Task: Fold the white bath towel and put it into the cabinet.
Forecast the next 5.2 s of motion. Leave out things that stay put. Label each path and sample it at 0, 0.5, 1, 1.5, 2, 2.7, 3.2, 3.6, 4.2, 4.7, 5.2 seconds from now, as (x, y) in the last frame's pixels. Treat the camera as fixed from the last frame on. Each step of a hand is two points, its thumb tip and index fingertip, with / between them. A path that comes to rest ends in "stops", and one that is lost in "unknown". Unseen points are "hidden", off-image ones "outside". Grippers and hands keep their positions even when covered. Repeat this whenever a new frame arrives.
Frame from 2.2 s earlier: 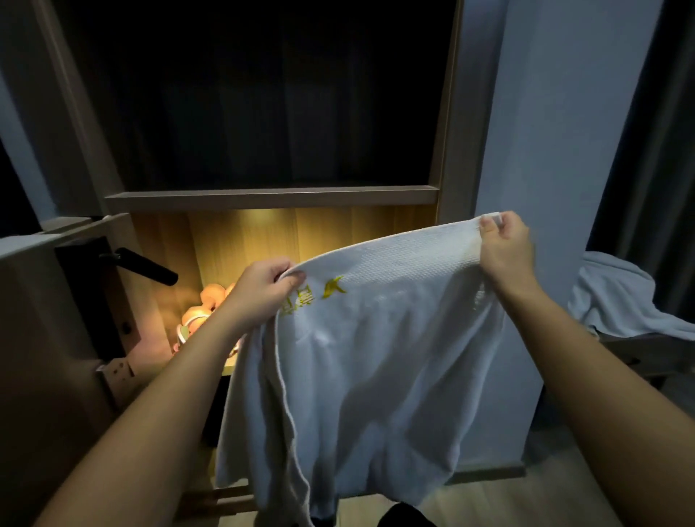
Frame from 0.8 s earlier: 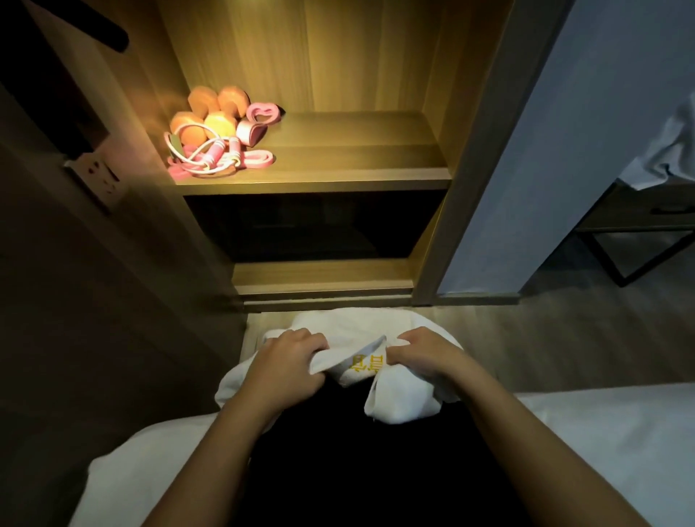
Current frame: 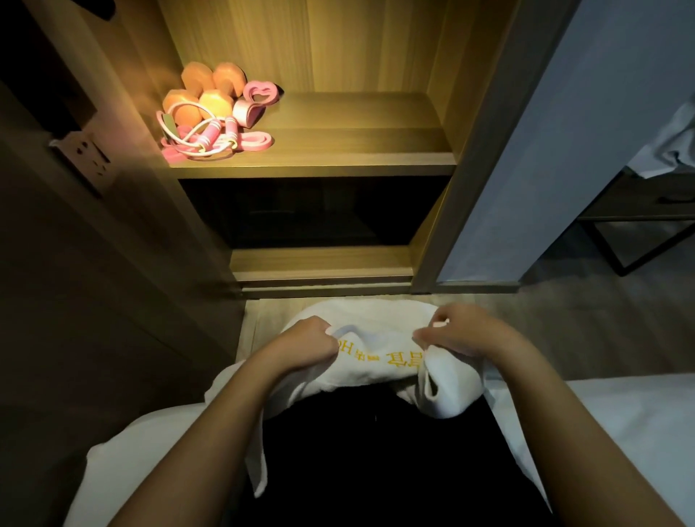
white bath towel with gold logo: (369, 348) (350, 347) (328, 355) (324, 359) (326, 356) (316, 367) (318, 367) (330, 349) (350, 356) stops
left hand: (334, 349)/(330, 351) (321, 364)/(328, 367) (259, 405)/(257, 375) (240, 411)/(249, 417) (234, 370)/(240, 372) (159, 433)/(184, 422) (181, 424)/(193, 412) (283, 298)/(290, 301) (323, 315)/(314, 309) (322, 313)/(325, 318) (325, 312)/(325, 307)
right hand: (413, 335)/(426, 334) (349, 374)/(356, 361) (351, 373)/(354, 359) (351, 375)/(352, 364) (351, 371)/(355, 363) (352, 365)/(366, 357) (353, 366)/(362, 357) (332, 344)/(325, 271) (339, 328)/(339, 330) (340, 313)/(332, 312) (342, 317)/(345, 323)

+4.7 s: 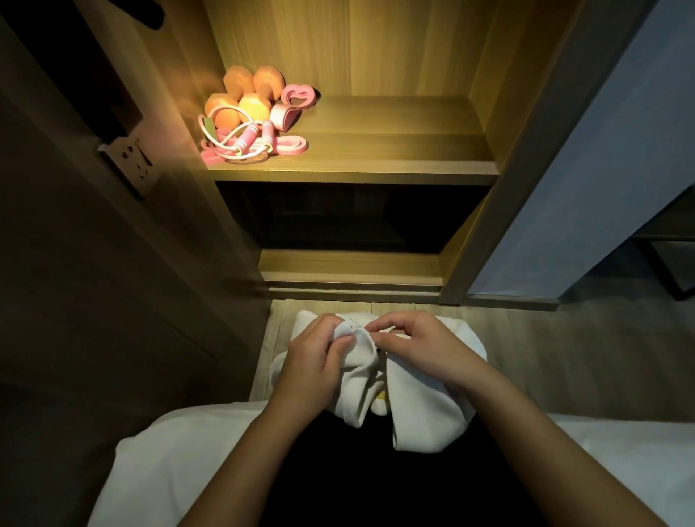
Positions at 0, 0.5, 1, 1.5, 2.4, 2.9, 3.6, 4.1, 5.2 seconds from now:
white bath towel with gold logo: (377, 375) (375, 378) (374, 376) (374, 374) (398, 374) (381, 269) (390, 221) (390, 262) (357, 239)
left hand: (349, 330)/(351, 335) (352, 328)/(352, 323) (342, 320)/(348, 320) (346, 334)/(334, 303) (326, 317)/(328, 323) (129, 160)/(143, 164) (66, 50)/(87, 63) (306, 39)/(303, 60) outside/(259, 3)
right hand: (367, 331)/(359, 330) (369, 335)/(372, 342) (370, 337)/(375, 345) (377, 333)/(377, 337) (457, 360)/(453, 363) (649, 187)/(645, 196) outside (541, 25)/(538, 32) (511, 317)/(517, 313)

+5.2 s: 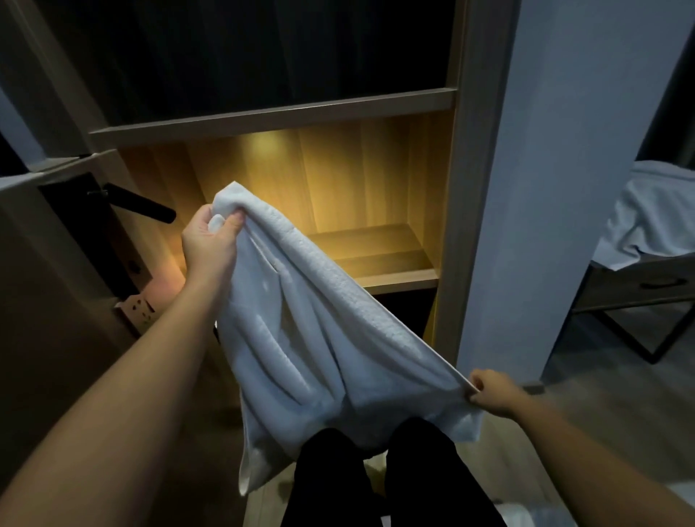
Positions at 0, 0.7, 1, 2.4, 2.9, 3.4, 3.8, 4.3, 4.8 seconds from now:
white bath towel with gold logo: (320, 348) (321, 339) (320, 342) (333, 341) (336, 344) (338, 343) (346, 353) (347, 355) (335, 367)
left hand: (238, 207)/(237, 214) (221, 209)/(222, 212) (227, 217)/(227, 224) (261, 223)/(259, 226) (267, 228)/(265, 232) (298, 232)/(294, 236) (352, 254)/(350, 256) (339, 257)/(335, 264) (325, 247)/(328, 254)
right hand: (474, 400)/(476, 395) (481, 378)/(478, 374) (486, 399)/(482, 397) (521, 442)/(526, 408) (531, 453)/(520, 430) (518, 443)/(517, 446) (383, 297)/(383, 270) (367, 274)/(365, 267) (329, 289)/(326, 291)

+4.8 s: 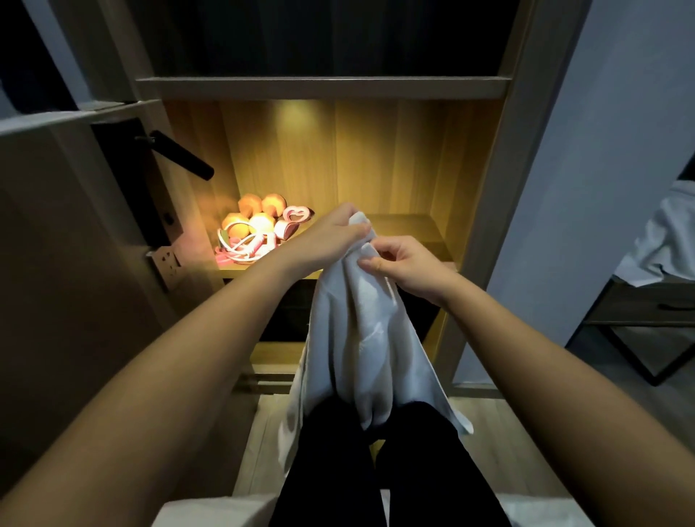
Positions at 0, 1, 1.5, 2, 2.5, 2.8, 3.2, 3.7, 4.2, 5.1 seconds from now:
white bath towel with gold logo: (361, 337) (358, 330) (362, 327) (376, 331) (382, 337) (382, 349) (382, 353) (380, 366) (382, 367) (368, 301)
left hand: (365, 220)/(366, 227) (265, 370)/(259, 373) (270, 345)/(273, 344) (367, 222)/(371, 239) (381, 251)/(376, 246) (378, 265)/(385, 272) (376, 284)/(382, 286) (381, 302)/(384, 299) (382, 319)/(379, 292) (177, 201)/(177, 204)
right hand: (364, 261)/(360, 264) (396, 208)/(394, 219) (383, 220)/(380, 228) (377, 257)/(374, 258) (383, 267)/(375, 268) (393, 294)/(389, 297) (394, 313)/(385, 310) (385, 324)/(390, 335) (388, 340)/(389, 346) (571, 230)/(572, 244)

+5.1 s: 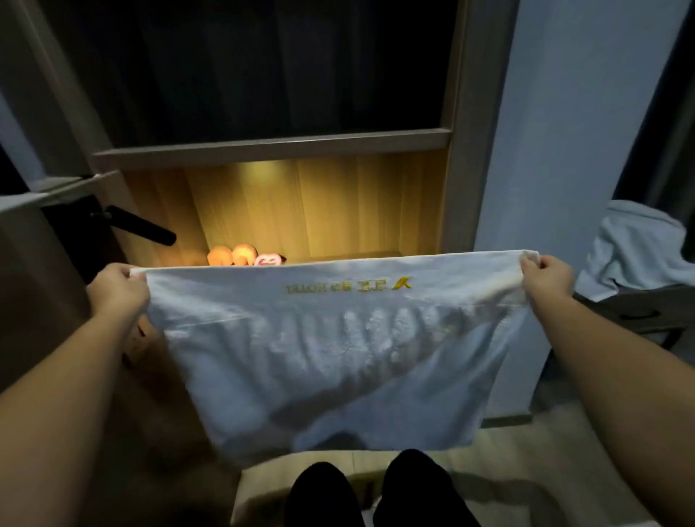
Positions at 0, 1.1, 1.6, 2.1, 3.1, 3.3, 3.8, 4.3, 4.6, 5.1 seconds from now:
white bath towel with gold logo: (342, 353) (341, 366) (315, 351) outside outside (368, 526) (370, 525) outside outside outside
left hand: (137, 271)/(137, 274) (97, 258)/(106, 254) unknown
right hand: (525, 261)/(528, 275) (547, 232)/(543, 243) (691, 168)/(670, 159) (403, 388)/(384, 413) (349, 413)/(336, 402) (345, 408)/(333, 395) (346, 413)/(332, 413) (366, 407)/(361, 407) (378, 429)/(379, 433) (375, 432)/(376, 434)

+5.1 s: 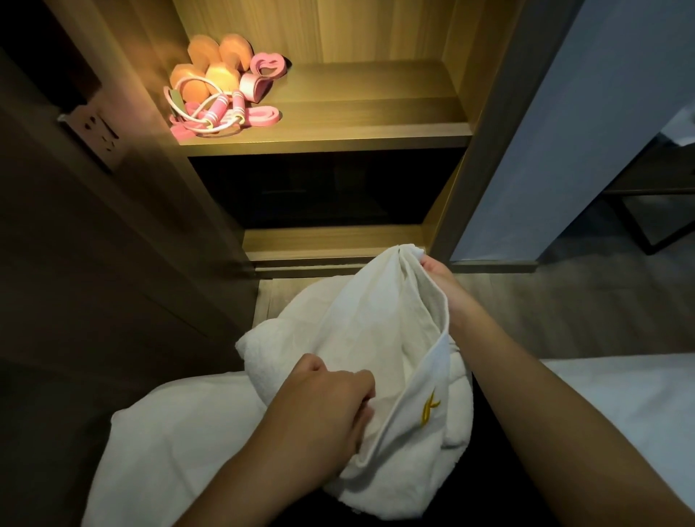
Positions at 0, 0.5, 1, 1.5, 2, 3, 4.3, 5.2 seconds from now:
white bath towel with gold logo: (380, 375) (367, 223) (411, 71) (405, 127) (419, 132) (437, 112) (428, 82) (397, 104)
left hand: (379, 386)/(374, 390) (282, 170)/(270, 175) outside (252, 45)/(257, 51) (299, 104)/(284, 63) (287, 171)/(274, 147) (326, 40)/outside outside
right hand: (390, 262)/(391, 264) (457, 39)/(444, 53) outside outside outside outside outside outside

